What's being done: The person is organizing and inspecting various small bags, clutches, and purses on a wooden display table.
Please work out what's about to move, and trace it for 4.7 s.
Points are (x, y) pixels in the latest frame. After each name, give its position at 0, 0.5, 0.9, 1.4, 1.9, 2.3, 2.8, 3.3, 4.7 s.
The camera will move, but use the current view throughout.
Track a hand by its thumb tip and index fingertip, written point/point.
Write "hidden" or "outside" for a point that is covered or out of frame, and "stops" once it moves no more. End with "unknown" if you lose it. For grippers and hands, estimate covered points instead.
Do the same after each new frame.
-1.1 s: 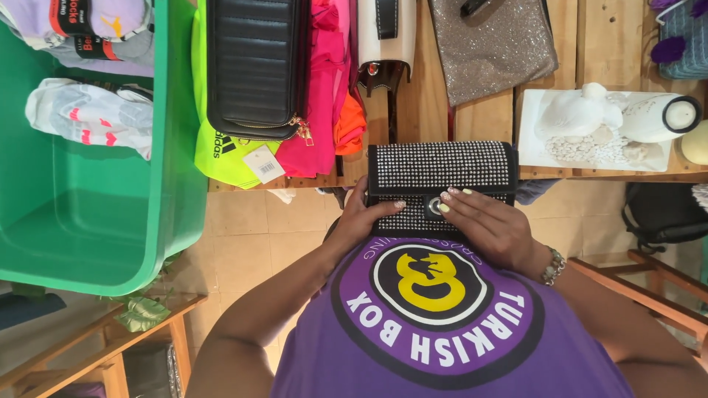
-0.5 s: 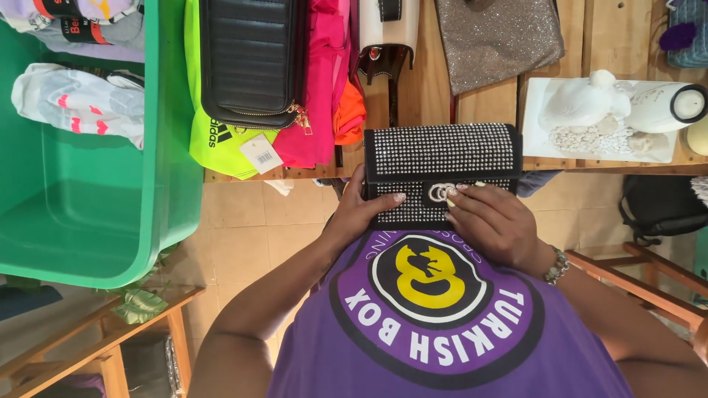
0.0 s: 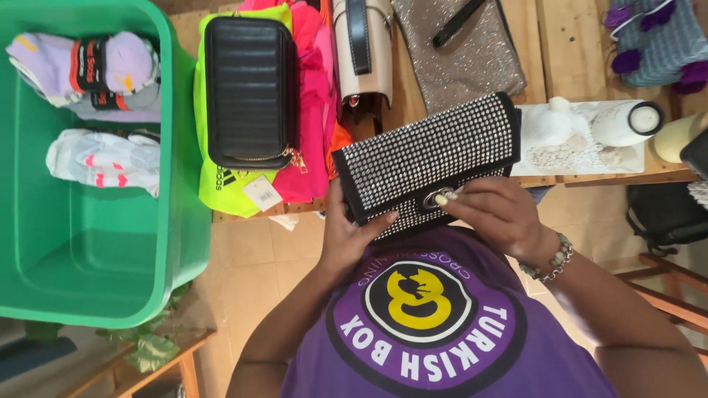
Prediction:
black rhinestone-studded clutch: (427, 161) (436, 157) (434, 148) (434, 134) (432, 120) (434, 105) (430, 105) (429, 98) (413, 172)
left hand: (391, 218)/(356, 169) (387, 217)/(353, 163) (392, 207)/(354, 157) (401, 203)/(356, 154) (407, 190)/(358, 147) (409, 196)/(350, 154) (409, 191)/(352, 157) (398, 182)/(352, 152) (310, 156)/(339, 125)
right hand: (458, 213)/(447, 206) (454, 205)/(455, 204) (448, 188)/(455, 183) (456, 173)/(460, 167) (457, 158)/(467, 148) (457, 154)/(472, 151) (454, 150)/(454, 152) (460, 128)/(439, 167) (513, 136)/(479, 113)

